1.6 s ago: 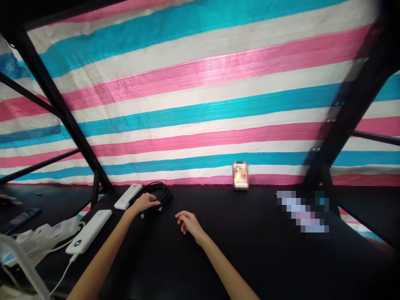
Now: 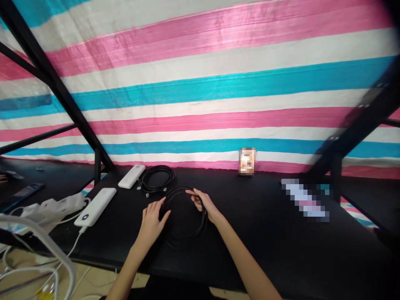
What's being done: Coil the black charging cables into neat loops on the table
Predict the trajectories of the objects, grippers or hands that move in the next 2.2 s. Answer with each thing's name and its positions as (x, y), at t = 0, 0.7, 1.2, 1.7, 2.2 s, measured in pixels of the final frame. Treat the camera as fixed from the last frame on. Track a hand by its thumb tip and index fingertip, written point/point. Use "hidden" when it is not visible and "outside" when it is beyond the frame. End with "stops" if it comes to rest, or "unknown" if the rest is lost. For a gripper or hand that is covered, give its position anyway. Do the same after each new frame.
black coiled cable: (184, 217) (181, 222) (178, 225) (173, 222) (177, 224)
left hand: (167, 210)/(167, 199) (158, 212)/(158, 203) (162, 214)/(159, 212) (149, 213)/(151, 219) (155, 215)/(153, 225)
right hand: (194, 189)/(186, 192) (194, 194)/(187, 200) (191, 197)/(189, 204) (192, 200)/(188, 196) (194, 199)/(189, 195)

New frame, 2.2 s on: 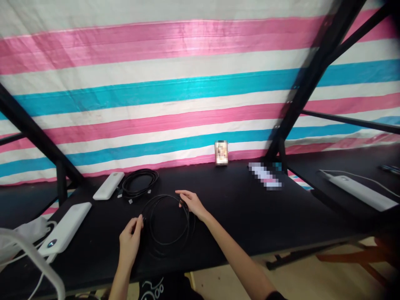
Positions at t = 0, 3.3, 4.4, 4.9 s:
black coiled cable: (166, 222) (239, 231) hidden (204, 222)
left hand: (142, 218)/(141, 230) (176, 264)/(172, 270) (204, 250)/(182, 215) (181, 217)/(177, 241)
right hand: (179, 194)/(175, 192) (287, 233)/(271, 211) unknown

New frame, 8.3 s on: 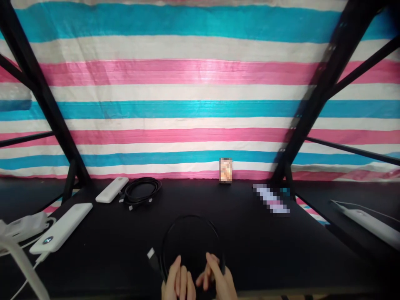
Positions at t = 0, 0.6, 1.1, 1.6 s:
black coiled cable: (191, 250) (189, 205) (188, 197) (188, 197)
left hand: (183, 251)/(176, 290) (178, 205)/(179, 211) (166, 191)/(166, 192) (155, 194)/(154, 191)
right hand: (206, 250)/(207, 276) (200, 205)/(198, 207) (207, 194)/(208, 191) (197, 201)/(193, 198)

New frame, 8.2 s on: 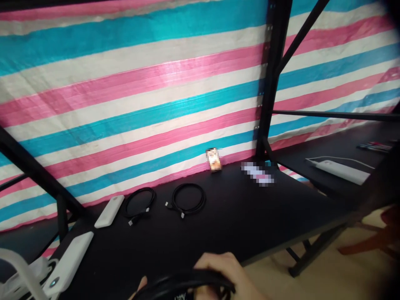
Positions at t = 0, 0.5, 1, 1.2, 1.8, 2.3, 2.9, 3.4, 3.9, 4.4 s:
black coiled cable: (184, 285) (210, 285) (233, 285) (214, 278) (214, 286) (220, 267) (199, 235) (187, 189) (191, 194) (188, 194)

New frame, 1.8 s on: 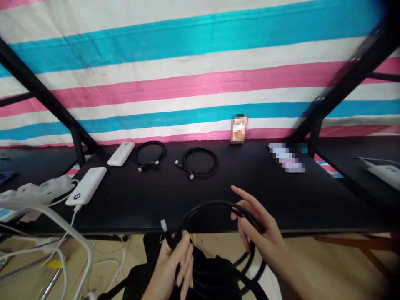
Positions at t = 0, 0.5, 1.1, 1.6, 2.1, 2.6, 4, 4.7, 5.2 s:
black coiled cable: (217, 246) (227, 233) (208, 199) (202, 153) (204, 158) (200, 158) (202, 148) (199, 159) (200, 161)
left hand: (186, 232)/(184, 263) (191, 218)/(201, 232) (184, 185)/(180, 200) (187, 149)/(190, 158) (185, 160)/(186, 168) (183, 155)/(181, 157) (190, 150)/(188, 147) (189, 158)/(182, 157) (187, 159)/(173, 152)
right hand: (236, 213)/(229, 191) (249, 202)/(233, 213) (218, 189)/(214, 192) (210, 152)/(214, 160) (210, 158)/(212, 153) (213, 160)/(211, 157) (214, 152)/(213, 150) (212, 160)/(213, 168) (214, 158)/(220, 170)

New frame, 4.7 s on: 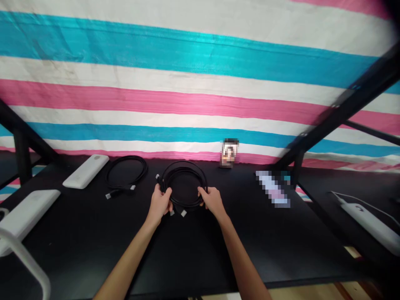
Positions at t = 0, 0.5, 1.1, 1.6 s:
left hand: (173, 187)/(165, 181) (170, 187)/(154, 175) (169, 189)/(168, 183) (136, 178)/(134, 173)
right hand: (199, 188)/(199, 198) (202, 186)/(207, 201) (210, 182)/(209, 195) (208, 182)/(206, 195)

